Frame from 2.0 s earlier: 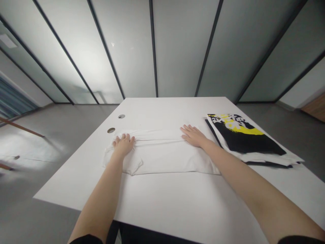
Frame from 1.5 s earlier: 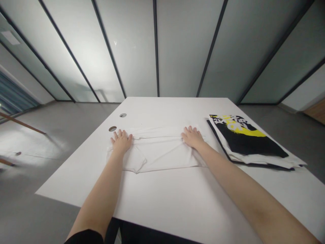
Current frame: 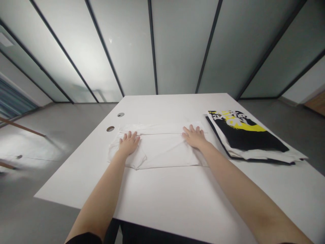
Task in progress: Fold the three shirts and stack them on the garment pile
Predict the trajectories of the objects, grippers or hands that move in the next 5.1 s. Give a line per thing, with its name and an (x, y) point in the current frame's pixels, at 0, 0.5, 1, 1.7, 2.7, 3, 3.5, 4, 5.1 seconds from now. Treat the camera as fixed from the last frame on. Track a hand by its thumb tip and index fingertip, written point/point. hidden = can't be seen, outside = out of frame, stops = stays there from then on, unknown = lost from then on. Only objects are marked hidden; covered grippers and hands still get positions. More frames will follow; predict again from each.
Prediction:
white T-shirt: (161, 146) (162, 144) (161, 144) (163, 136) (165, 135) (165, 136) (165, 139) (165, 143) (164, 140)
left hand: (138, 138)/(136, 133) (137, 139)/(135, 133) (137, 151)/(132, 153) (137, 148)/(139, 141) (135, 142)/(134, 144) (135, 139)/(132, 140) (130, 150)/(130, 151) (128, 157)/(130, 157) (133, 138)/(134, 135)
right hand: (182, 134)/(183, 129) (188, 135)/(187, 129) (199, 152)/(198, 154) (202, 148)/(197, 142) (204, 143)/(202, 145) (204, 145)/(204, 142) (213, 152)/(211, 151) (215, 162)/(212, 161) (208, 138)/(206, 137)

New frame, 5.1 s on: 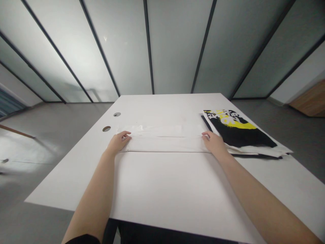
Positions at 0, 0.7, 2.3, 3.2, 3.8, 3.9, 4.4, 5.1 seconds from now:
white T-shirt: (161, 139) (160, 139) (157, 139) (159, 141) (160, 141) (162, 144) (164, 148) (160, 148)
left hand: (130, 138)/(131, 135) (122, 134)/(119, 137) (111, 139)/(107, 142) (137, 138)/(132, 132) (158, 147)/(157, 138) (162, 148)/(158, 144) (165, 146)/(163, 137) (137, 136)/(133, 135)
right hand: (203, 136)/(201, 135) (198, 139)/(194, 136) (190, 145)/(187, 138) (189, 145)/(192, 137) (187, 146)/(186, 141) (187, 145)/(188, 145) (180, 148)/(181, 138) (186, 145)/(187, 137)

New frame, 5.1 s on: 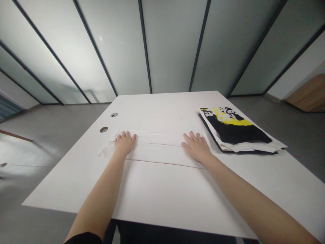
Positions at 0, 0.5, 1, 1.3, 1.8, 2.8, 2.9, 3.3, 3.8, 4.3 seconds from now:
white T-shirt: (157, 147) (158, 147) (157, 148) (158, 148) (158, 148) (159, 154) (159, 155) (160, 156) (161, 149) (163, 146)
left hand: (135, 136)/(130, 135) (133, 136)/(129, 131) (137, 136)/(135, 129) (141, 138)/(138, 131) (138, 137)/(133, 132) (143, 133)/(142, 126) (143, 132)/(141, 126) (150, 132)/(141, 129) (158, 125)/(152, 119) (160, 123)/(157, 117)
right hand: (183, 143)/(185, 135) (184, 143)/(186, 135) (184, 144)/(186, 135) (185, 144)/(187, 136) (191, 142)/(190, 135) (192, 168)/(195, 169) (192, 174)/(196, 175) (177, 166)/(181, 166) (170, 172)/(170, 171) (169, 191)/(167, 186)

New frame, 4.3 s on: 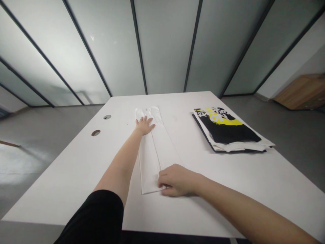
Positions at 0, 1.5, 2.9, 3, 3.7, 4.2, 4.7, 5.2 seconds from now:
white T-shirt: (157, 148) (155, 143) (159, 163) (160, 164) (163, 180) (164, 189) (165, 194) (166, 194)
left hand: (154, 125)/(152, 119) (155, 188)/(151, 189) (164, 181)/(168, 173) (159, 167)/(164, 162) (154, 160)/(156, 154) (151, 156)/(154, 157) (146, 154)/(148, 149) (145, 154)/(144, 152)
right hand: (163, 195)/(161, 190) (168, 195)/(168, 181) (167, 162)/(166, 166) (167, 157)/(163, 155) (170, 153)/(166, 150) (171, 153)/(168, 151) (175, 148)/(172, 146) (175, 152)/(182, 150)

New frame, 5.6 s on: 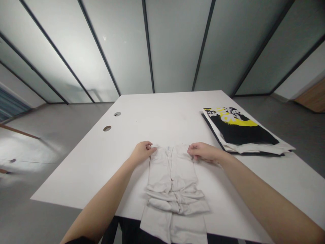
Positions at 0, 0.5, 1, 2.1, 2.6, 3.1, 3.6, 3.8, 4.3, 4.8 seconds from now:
white T-shirt: (173, 189) (173, 190) (173, 188) (168, 132) (169, 138) (169, 140) (168, 144) (168, 143) (169, 146) (169, 147)
left hand: (155, 149)/(153, 149) (157, 146)/(154, 149) (155, 144)/(159, 145) (152, 92)/(154, 93) (154, 126)/(154, 126) (155, 138)/(156, 140) (154, 141)/(156, 142) (156, 140)/(158, 142) (159, 144)/(159, 146) (160, 149)/(158, 149)
right hand: (185, 153)/(190, 155) (187, 156)/(194, 160) (187, 144)/(183, 148) (178, 92)/(178, 93) (188, 124)/(184, 123) (184, 141)/(183, 139) (182, 144)/(179, 142) (181, 144)/(178, 142) (179, 147)/(176, 147) (178, 156)/(175, 150)

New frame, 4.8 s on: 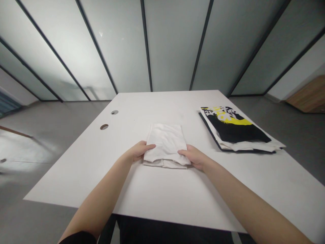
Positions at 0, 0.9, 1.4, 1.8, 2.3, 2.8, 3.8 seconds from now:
white T-shirt: (167, 146) (166, 147) (167, 147) (167, 152) (168, 176) (169, 174) (169, 163)
left hand: (157, 147)/(156, 148) (155, 152)/(157, 147) (157, 147)/(156, 145) (163, 155)/(162, 152) (153, 142)/(151, 147) (153, 137)/(148, 146) (150, 132)/(152, 136)
right hand: (175, 154)/(173, 148) (177, 154)/(177, 153) (180, 145)/(179, 145) (173, 154)/(173, 153) (179, 146)/(182, 152) (181, 141)/(187, 145) (184, 136)/(181, 136)

